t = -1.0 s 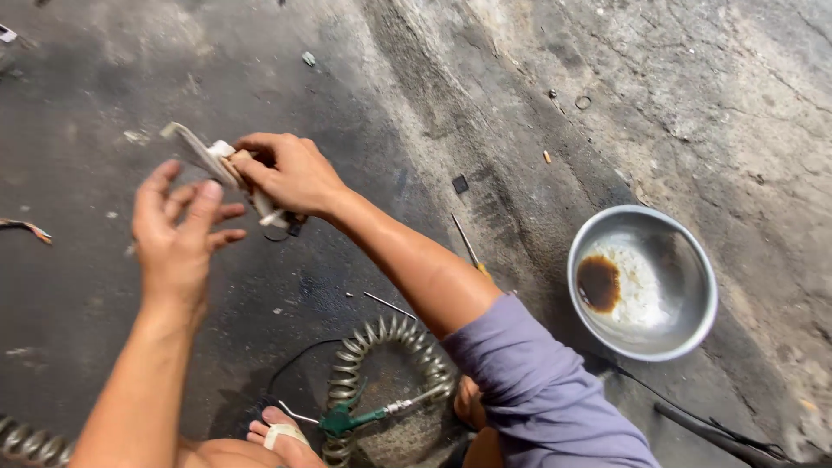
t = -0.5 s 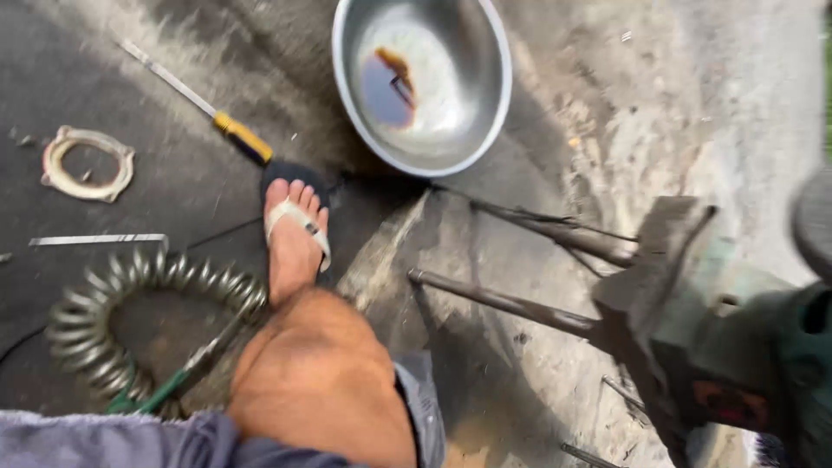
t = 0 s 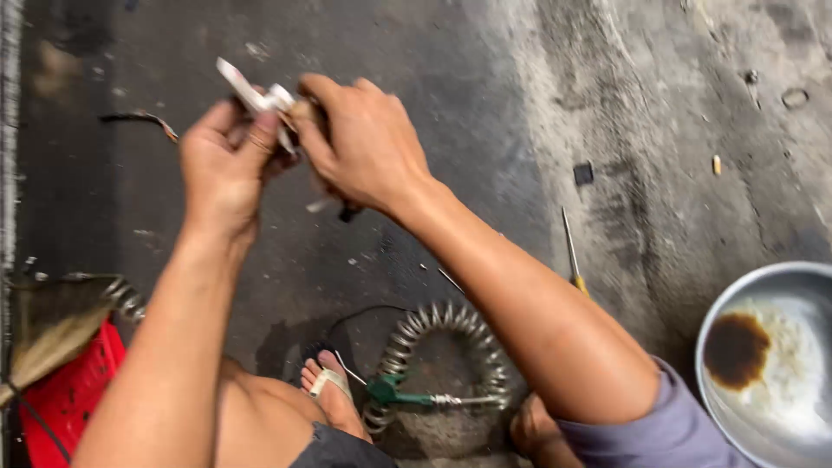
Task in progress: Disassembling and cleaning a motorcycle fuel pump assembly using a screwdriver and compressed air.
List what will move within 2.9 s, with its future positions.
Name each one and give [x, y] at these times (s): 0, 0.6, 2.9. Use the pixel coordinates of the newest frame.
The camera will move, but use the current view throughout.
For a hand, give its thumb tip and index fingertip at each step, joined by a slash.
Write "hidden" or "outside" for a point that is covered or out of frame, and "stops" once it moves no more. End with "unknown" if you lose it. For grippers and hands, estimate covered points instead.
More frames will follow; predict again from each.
beige fuel pump assembly: [299, 125] [204, 39] hidden
left hand: [256, 109]/[246, 97] [126, 63]/[126, 19] [140, 440]/[103, 458]
right hand: [291, 126]/[299, 102] [286, 153]/outside unknown

